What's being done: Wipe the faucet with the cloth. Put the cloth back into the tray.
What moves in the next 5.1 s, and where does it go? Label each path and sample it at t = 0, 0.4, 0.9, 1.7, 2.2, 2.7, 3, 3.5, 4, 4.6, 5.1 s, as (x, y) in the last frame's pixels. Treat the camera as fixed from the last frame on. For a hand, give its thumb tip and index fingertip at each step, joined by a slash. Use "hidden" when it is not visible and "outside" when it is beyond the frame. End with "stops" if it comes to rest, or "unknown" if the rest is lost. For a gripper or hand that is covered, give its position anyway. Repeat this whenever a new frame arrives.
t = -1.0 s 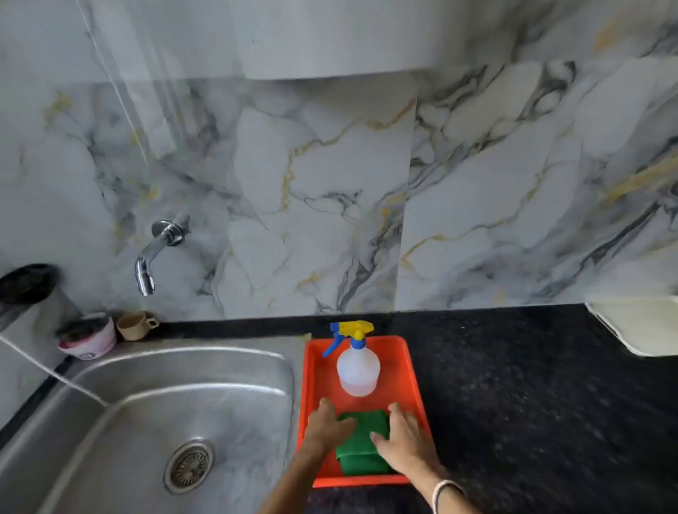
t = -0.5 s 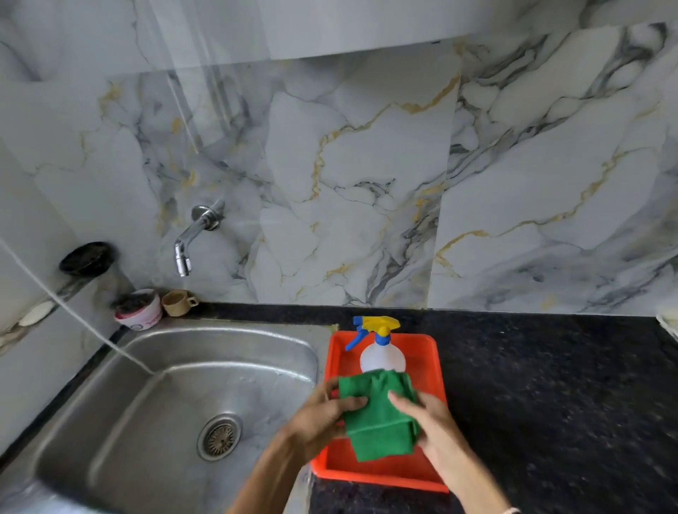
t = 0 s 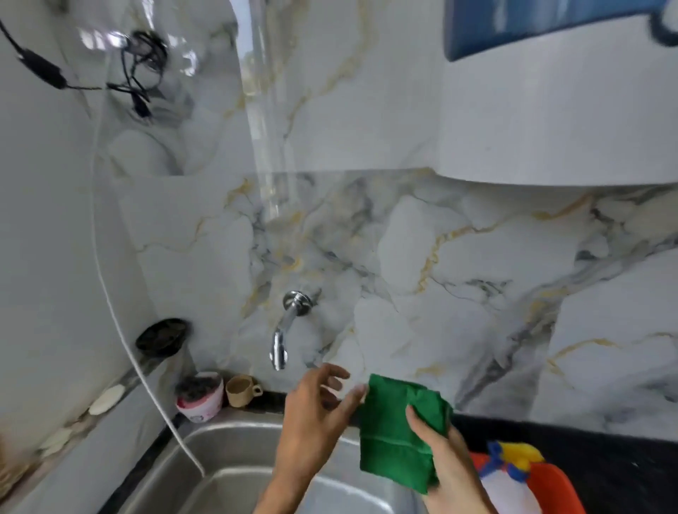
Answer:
green cloth: (400, 432) (292, 307) (294, 311) (298, 335) (271, 302) (277, 331) (287, 387) (273, 353) (296, 311) (276, 405) outside
left hand: (365, 385)/(352, 378) (252, 268)/(248, 246) (269, 261)/(259, 236) (267, 263)/(257, 237) (268, 262)/(259, 236) (267, 262)/(257, 237) (267, 262)/(257, 237) (267, 261)/(257, 236) (267, 261)/(258, 235) (245, 320)/(248, 312) outside
right hand: (400, 416)/(393, 402) (315, 331)/(290, 290) (313, 339)/(294, 301) (297, 330)/(292, 323) (255, 303)/(273, 292) (265, 350)/(262, 335) (284, 384)/(289, 353) (294, 308)/(261, 334) (272, 317)/(294, 299) (277, 421)/(266, 390) outside

